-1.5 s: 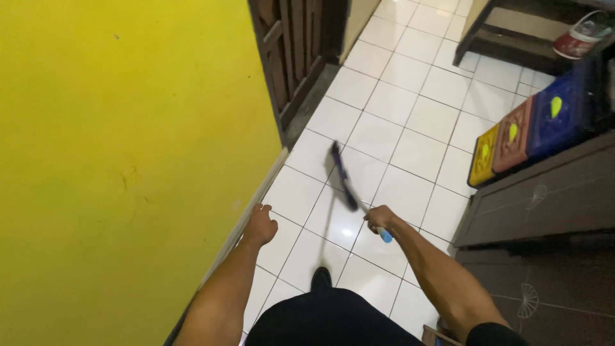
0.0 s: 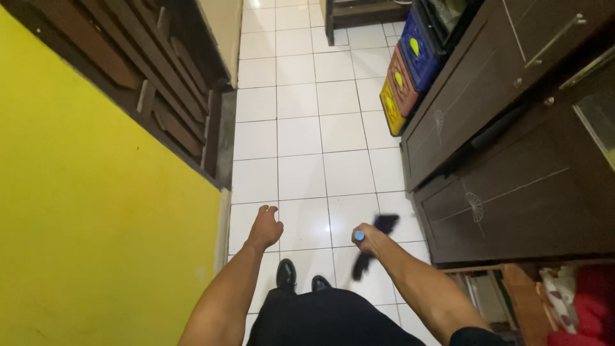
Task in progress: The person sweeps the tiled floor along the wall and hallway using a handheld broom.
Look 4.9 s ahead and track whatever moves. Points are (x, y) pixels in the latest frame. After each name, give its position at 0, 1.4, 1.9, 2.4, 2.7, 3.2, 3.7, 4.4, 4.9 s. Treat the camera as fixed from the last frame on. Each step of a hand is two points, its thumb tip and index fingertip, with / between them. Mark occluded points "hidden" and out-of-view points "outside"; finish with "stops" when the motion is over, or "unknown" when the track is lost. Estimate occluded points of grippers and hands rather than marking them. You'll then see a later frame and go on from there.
black broom with blue-tipped handle: (370, 243) (333, 189) (321, 207) (348, 212) (362, 238) (339, 205) (347, 225) (410, 227) (363, 183)
left hand: (277, 224)/(274, 209) (261, 193)/(264, 180) (256, 196)/(259, 182) (275, 197)/(279, 184) (272, 196)/(277, 183) (272, 191)/(276, 177) (267, 187)/(272, 173) (271, 180)/(274, 167) (297, 172)/(298, 159)
right hand: (353, 227)/(358, 228) (347, 202)/(347, 205) (324, 213)/(327, 215) (355, 219)/(355, 220) (350, 232)/(352, 232) (351, 217)/(351, 220) (348, 228)/(348, 229) (393, 240)/(388, 242) (385, 208)/(383, 210)

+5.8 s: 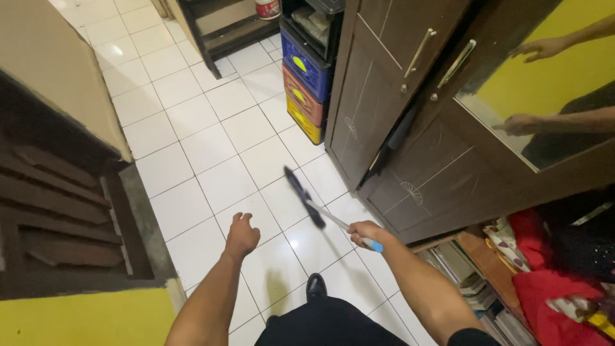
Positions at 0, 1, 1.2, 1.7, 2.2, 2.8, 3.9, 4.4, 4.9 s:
black broom with blue-tipped handle: (322, 210) (336, 214) (370, 219) (310, 209) (358, 213) (326, 197) (348, 205) (299, 188) (326, 216)
left hand: (253, 231)/(248, 216) (273, 219)/(270, 205) (286, 211)/(283, 197) (259, 193)/(258, 180) (252, 182)/(253, 170) (270, 176)/(274, 165) (242, 186)/(242, 175) stops
right hand: (351, 230)/(352, 232) (363, 231)/(363, 234) (379, 234)/(376, 236) (335, 226)/(333, 228) (348, 224)/(345, 229) (339, 216)/(338, 218) (342, 220)/(338, 223) (323, 209)/(322, 211) (326, 225)/(327, 227)

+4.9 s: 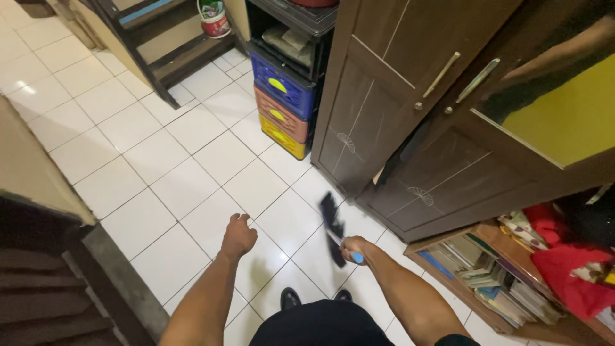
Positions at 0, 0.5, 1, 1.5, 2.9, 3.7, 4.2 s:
black broom with blue-tipped handle: (336, 237) (333, 226) (297, 236) (347, 233) (282, 226) (283, 218) (343, 217)
left hand: (250, 231)/(246, 217) (247, 231)/(243, 216) (241, 234)/(237, 220) (235, 239)/(231, 223) (237, 234)/(233, 219) (233, 234)/(229, 220) (232, 236)/(228, 223)
right hand: (339, 246)/(341, 247) (354, 239)/(354, 242) (323, 248)/(324, 251) (342, 249)/(340, 252) (315, 240)/(317, 243) (316, 236)/(317, 238) (343, 236)/(342, 239)

